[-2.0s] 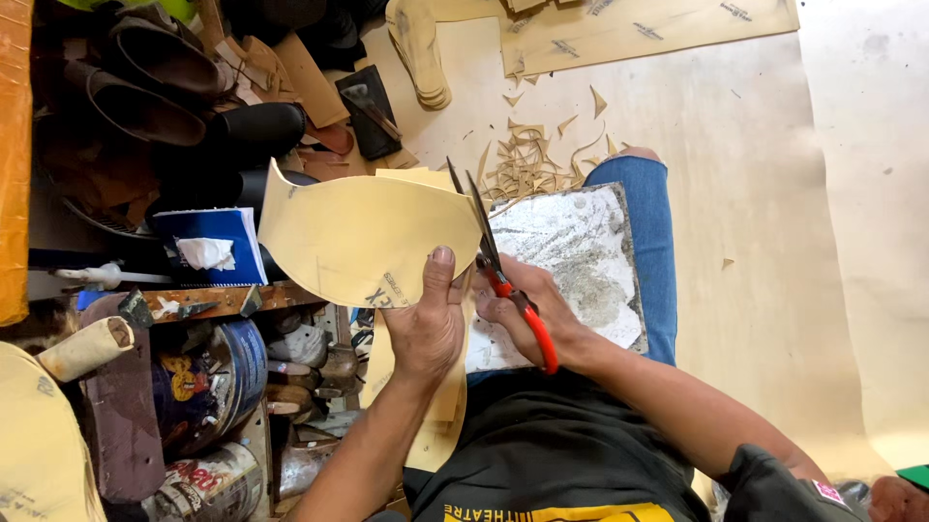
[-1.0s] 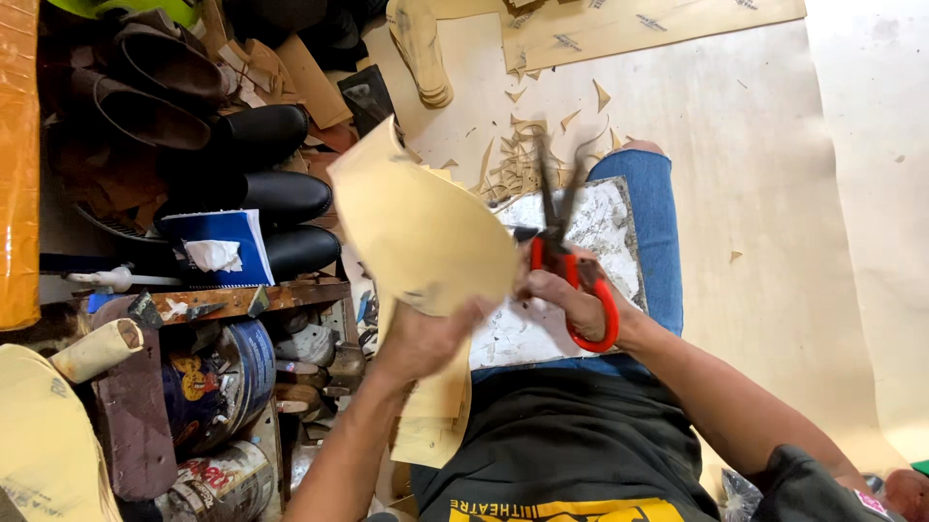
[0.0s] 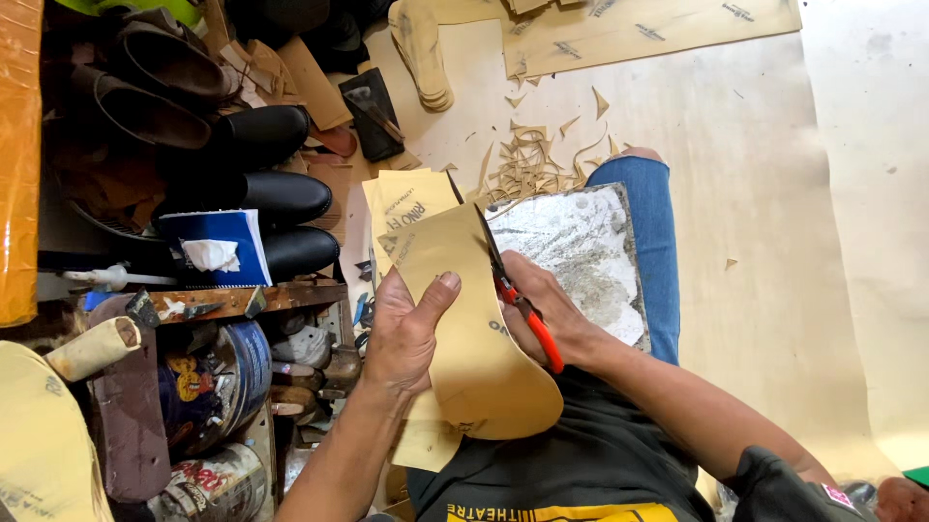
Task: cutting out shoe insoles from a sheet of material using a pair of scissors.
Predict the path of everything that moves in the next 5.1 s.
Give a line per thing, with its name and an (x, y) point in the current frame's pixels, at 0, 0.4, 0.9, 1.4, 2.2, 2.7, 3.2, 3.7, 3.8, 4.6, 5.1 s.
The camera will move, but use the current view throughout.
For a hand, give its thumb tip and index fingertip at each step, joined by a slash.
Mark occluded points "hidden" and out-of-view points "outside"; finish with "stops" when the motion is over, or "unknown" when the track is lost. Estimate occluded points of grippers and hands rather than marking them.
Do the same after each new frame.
red-handled scissors: (507, 289) (527, 298) (558, 304) (567, 259) (515, 287) (530, 292) (559, 276) (537, 326) (535, 323) (654, 204) (548, 297)
tan insole piece: (467, 322) (442, 322) (431, 334) (224, 108) (397, 248) (410, 245) (441, 257) (371, 220) (368, 226) (444, 289) (426, 266)
left hand: (453, 269)/(448, 240) (443, 282)/(445, 257) (421, 275)/(436, 264) (354, 239)/(300, 184) (453, 263)/(422, 224) (452, 278)/(426, 224) (491, 310)/(473, 265) (448, 270)/(426, 219) (448, 277)/(422, 225) (300, 266)/(380, 252) (429, 279)/(411, 232)
right hand: (501, 296)/(492, 291) (515, 324)/(518, 328) (545, 309)/(563, 326) (541, 272)/(562, 310) (497, 309)/(501, 312) (522, 313)/(525, 317) (519, 303)/(529, 315) (509, 338)/(511, 320) (515, 334)/(525, 334) (587, 225)/(589, 198) (526, 319)/(513, 301)

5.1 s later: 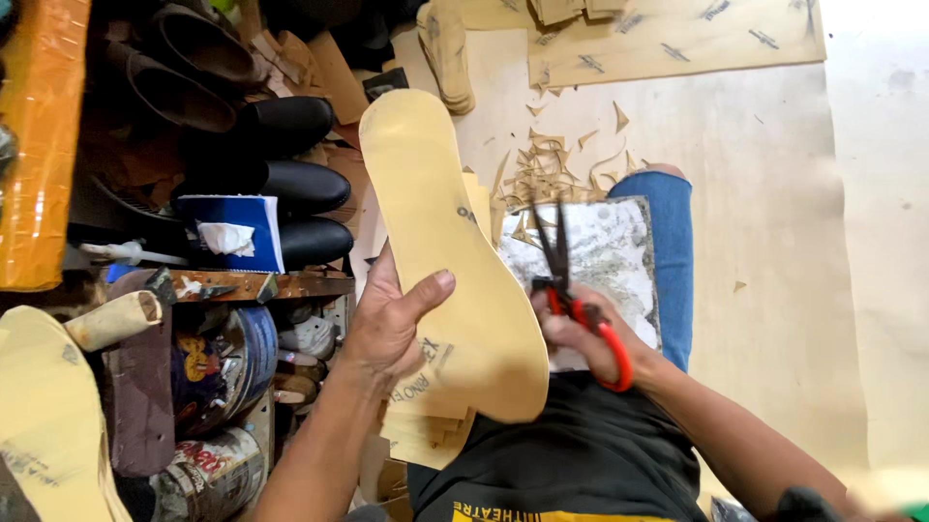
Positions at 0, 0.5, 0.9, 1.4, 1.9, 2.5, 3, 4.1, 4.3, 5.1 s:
red-handled scissors: (566, 302) (548, 328) (522, 287) (517, 278) (510, 266) (511, 271) (526, 289) (546, 321) (556, 330) (540, 302)
tan insole piece: (450, 261) (467, 285) (471, 284) (489, 309) (496, 310) (510, 324) (508, 314) (452, 339) (452, 346) (371, 272)
left hand: (452, 274)/(437, 227) (472, 302)/(459, 260) (490, 320)/(466, 264) (484, 295)/(469, 259) (489, 296)/(471, 259) (485, 268)/(479, 258) (481, 232)/(482, 236) (433, 308)/(450, 303) (433, 321)/(458, 318) (493, 310)/(468, 262)
right hand: (543, 322)/(529, 303) (529, 341)/(534, 339) (535, 350)/(542, 355) (520, 332)/(521, 339) (523, 328)/(538, 341) (525, 289)/(518, 316) (509, 304)/(519, 308) (531, 341)/(543, 349) (543, 346)/(562, 355) (518, 328)/(531, 342)

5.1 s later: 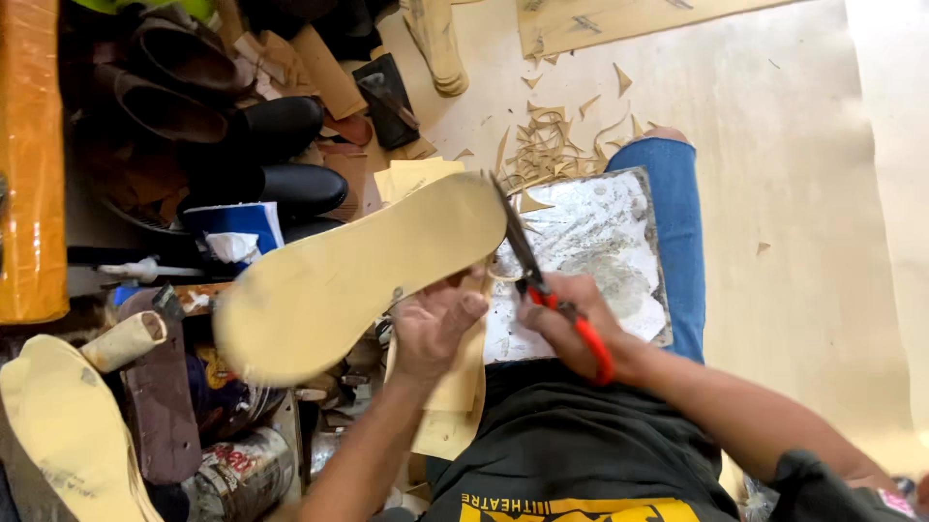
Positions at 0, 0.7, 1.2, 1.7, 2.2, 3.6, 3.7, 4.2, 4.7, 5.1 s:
red-handled scissors: (537, 287) (518, 272) (524, 272) (530, 275) (545, 292) (540, 302) (543, 307) (561, 312) (589, 246) (601, 253)
tan insole piece: (360, 273) (402, 235) (409, 233) (420, 235) (409, 232) (389, 216) (394, 217) (416, 225) (315, 227) outside
left hand: (487, 300)/(459, 252) (459, 244)/(432, 212) (448, 253)/(426, 214) (457, 261)/(446, 225) (456, 285)/(455, 242) (476, 289)/(458, 242) (479, 287)/(461, 243) (479, 270)/(456, 222) (350, 241)/(351, 209) (7, 473)/outside
right hand: (516, 315)/(530, 328) (506, 291)/(516, 304) (515, 290)/(525, 303) (518, 297)/(530, 304) (530, 316)/(549, 320) (518, 320)/(544, 318) (520, 321)/(548, 322) (527, 310)/(540, 319) (553, 256)/(558, 281) (573, 254)/(584, 288)

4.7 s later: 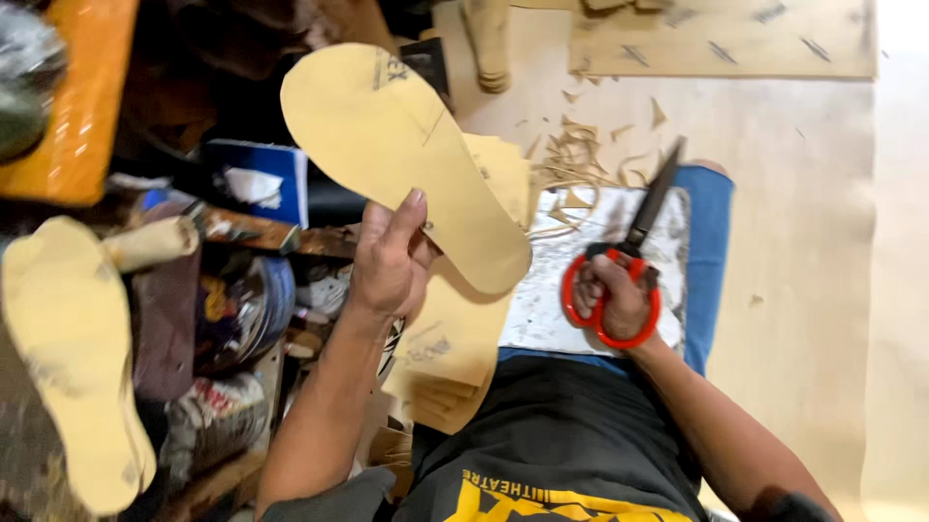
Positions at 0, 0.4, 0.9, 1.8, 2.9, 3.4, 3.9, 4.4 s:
red-handled scissors: (627, 254) (640, 261) (620, 266) (610, 136) (623, 214) (559, 289) (556, 286) (584, 302)
tan insole piece: (404, 162) (79, 281) (83, 348) stops
tan insole piece printed RINO FLEX: (457, 312) (457, 312) (457, 312) (457, 312) (467, 285) (461, 277) (483, 289) (496, 314)
left hand: (418, 190)/(423, 161) (41, 335)/outside (155, 407)/(19, 370) (516, 322)/(461, 251) (438, 265)/(484, 228) (441, 231)/(450, 169) (475, 238)/(488, 209) (455, 231)/(454, 191)
right hand: (590, 257)/(588, 282) (611, 258)/(615, 293) (585, 273)/(598, 304) (560, 162)/(561, 160) (568, 221)/(551, 227) (537, 321)/(536, 320) (553, 314)/(557, 305) (577, 325)/(584, 326)

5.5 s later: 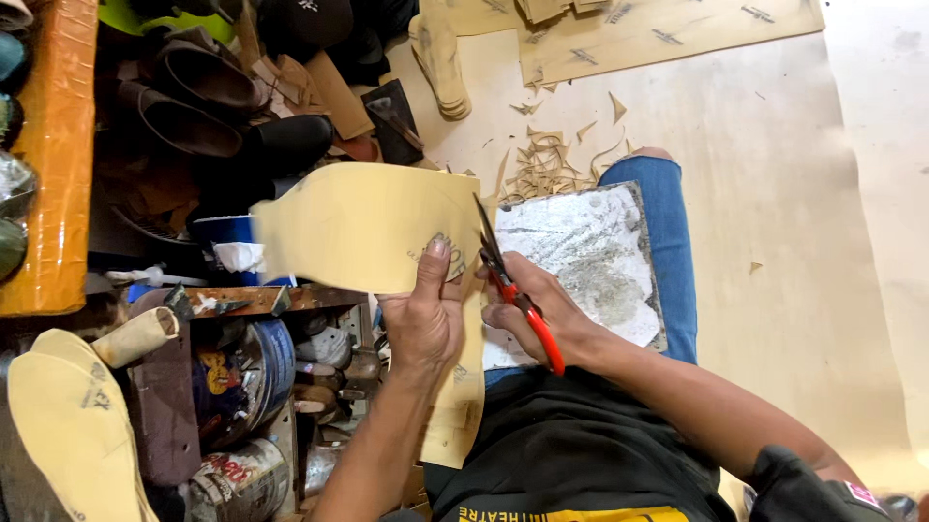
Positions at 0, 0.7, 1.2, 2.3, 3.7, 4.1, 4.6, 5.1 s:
red-handled scissors: (505, 283) (517, 290) (529, 299) (534, 315) (519, 295) (523, 302) (545, 298) (594, 260)
tan insole piece printed RINO FLEX: (370, 229) (386, 243) (404, 245) (409, 251) (465, 334) (471, 329) (448, 330) (393, 132)
left hand: (439, 244)/(398, 207) (457, 287)/(430, 238) (452, 293)/(439, 247) (426, 283)/(421, 255) (462, 282)/(448, 243) (460, 285)/(453, 259) (456, 265)/(466, 271) (197, 236)/(126, 206)
right hand: (489, 313)/(486, 286) (503, 309)/(509, 309) (515, 317)/(530, 329) (523, 343)/(536, 331) (509, 319)/(512, 308) (510, 314)/(520, 320) (538, 316)/(548, 325) (566, 264)/(592, 309)

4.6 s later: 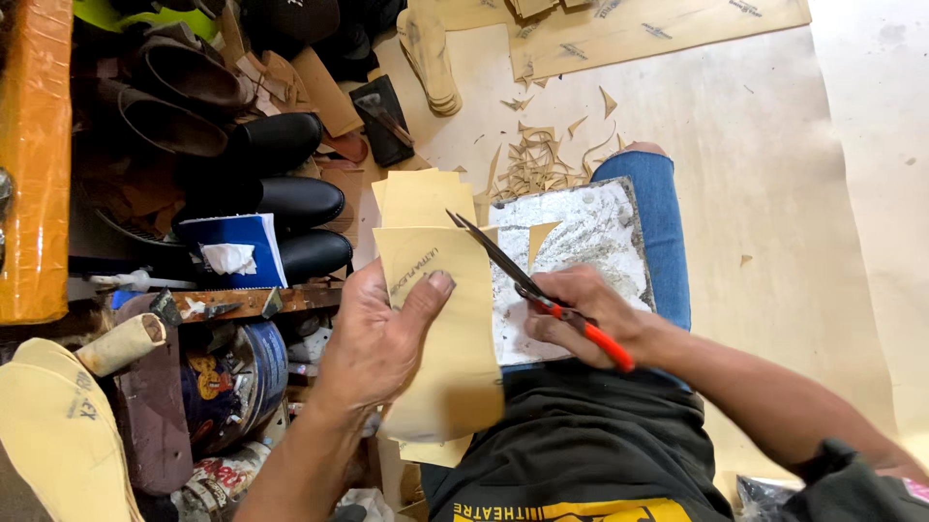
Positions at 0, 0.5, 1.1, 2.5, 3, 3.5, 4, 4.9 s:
red-handled scissors: (540, 296) (588, 256) (499, 277) (611, 224) (533, 311) (529, 327) (529, 325) (518, 319)
tan insole piece printed RINO FLEX: (443, 331) (382, 129) (366, 246) (433, 264) (424, 279) (427, 297) (441, 305) (447, 309)
left hand: (449, 265)/(460, 271) (179, 240)/(104, 210) (450, 248)/(412, 213) (309, 281)/(326, 222) (428, 283)/(409, 227) (437, 296)/(426, 257) (454, 305)/(443, 263) (438, 286)/(426, 244)
right hand: (533, 314)/(543, 323) (560, 261)/(586, 306) (484, 300)/(487, 283) (537, 282)/(538, 237) (526, 352)/(514, 327) (519, 345)/(531, 344) (516, 334)/(528, 335) (512, 338)/(530, 344)

